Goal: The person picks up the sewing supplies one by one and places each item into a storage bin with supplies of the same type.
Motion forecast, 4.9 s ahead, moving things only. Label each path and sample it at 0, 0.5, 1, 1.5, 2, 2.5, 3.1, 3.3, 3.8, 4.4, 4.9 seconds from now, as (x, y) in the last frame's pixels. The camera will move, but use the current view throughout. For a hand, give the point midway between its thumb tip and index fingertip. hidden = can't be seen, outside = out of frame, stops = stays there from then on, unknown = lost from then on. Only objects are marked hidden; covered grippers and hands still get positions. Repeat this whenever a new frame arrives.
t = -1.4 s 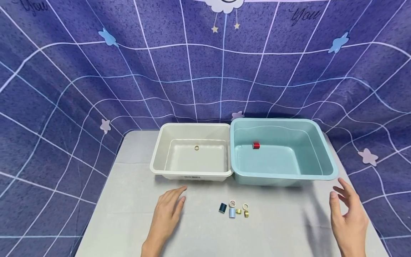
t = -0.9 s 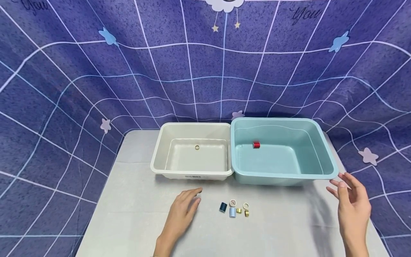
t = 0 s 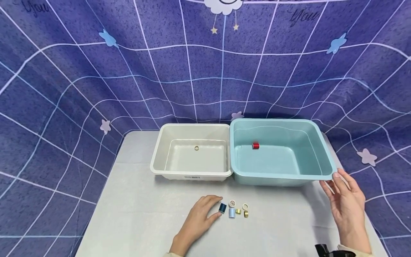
dark teal thread spool: (222, 208) (222, 208) (223, 208) (222, 208) (225, 206) (229, 204) (236, 200) (240, 197) (246, 178) (253, 163) (262, 148)
left hand: (218, 206) (221, 208) (221, 208) (220, 207) (223, 206) (227, 204) (234, 199) (236, 195) (242, 177) (251, 162) (259, 148)

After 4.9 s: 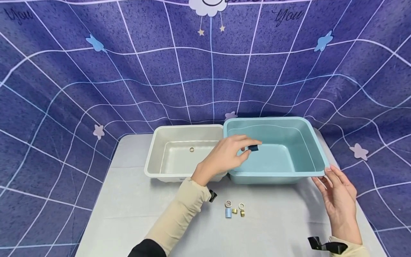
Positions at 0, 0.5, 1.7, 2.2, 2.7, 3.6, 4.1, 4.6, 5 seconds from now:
dark teal thread spool: (253, 148) (265, 136) (279, 124) (280, 131) (275, 139) hidden hidden hidden hidden
left hand: (251, 147) (264, 136) (279, 125) (280, 132) (271, 143) (265, 145) (263, 146) (265, 146) (267, 145)

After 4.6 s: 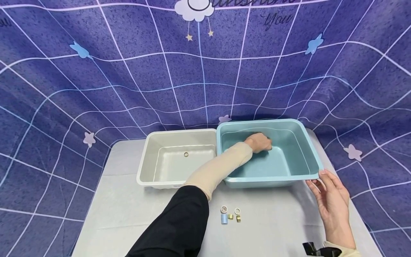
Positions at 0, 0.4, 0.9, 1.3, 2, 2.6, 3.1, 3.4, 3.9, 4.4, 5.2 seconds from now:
left hand: (260, 148) (262, 148) (269, 143) (273, 138) (270, 134) (262, 144) (253, 160) (248, 171) (242, 189) (234, 206) (233, 216)

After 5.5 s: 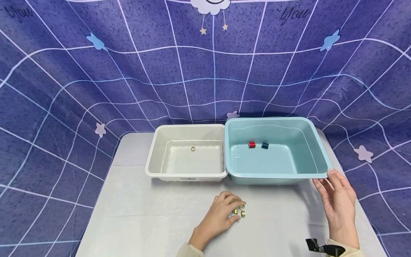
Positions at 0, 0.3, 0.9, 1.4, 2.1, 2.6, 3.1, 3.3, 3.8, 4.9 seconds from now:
left hand: (239, 211) (239, 211) (238, 212) (231, 215) (229, 213) (225, 210) (224, 205) (225, 205) (225, 203) (228, 202)

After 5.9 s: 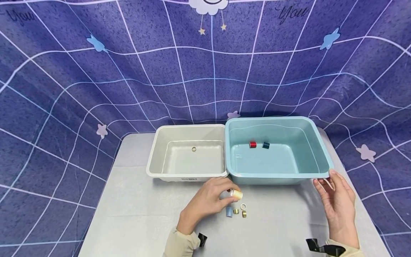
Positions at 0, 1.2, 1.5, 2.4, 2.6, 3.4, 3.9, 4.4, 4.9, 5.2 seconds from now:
cream thread spool: (236, 194) (239, 169) (243, 162) (260, 138) (264, 133) (272, 127) (275, 132) (277, 138) (279, 144) (281, 145)
left hand: (234, 196) (238, 172) (241, 164) (258, 139) (262, 134) (271, 129) (274, 134) (275, 140) (276, 146) (277, 145)

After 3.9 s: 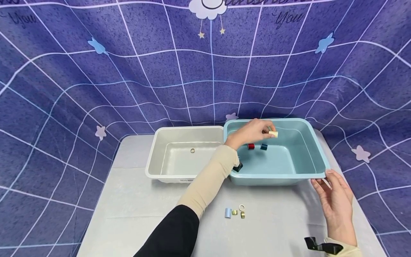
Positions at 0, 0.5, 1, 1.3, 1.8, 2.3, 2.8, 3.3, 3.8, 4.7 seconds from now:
cream thread spool: (273, 133) (274, 140) (277, 145) (279, 146) hidden hidden hidden hidden hidden (270, 146)
left hand: (272, 136) (273, 141) (273, 147) (274, 146) (273, 146) (273, 148) (274, 148) (274, 146) (273, 146) (269, 136)

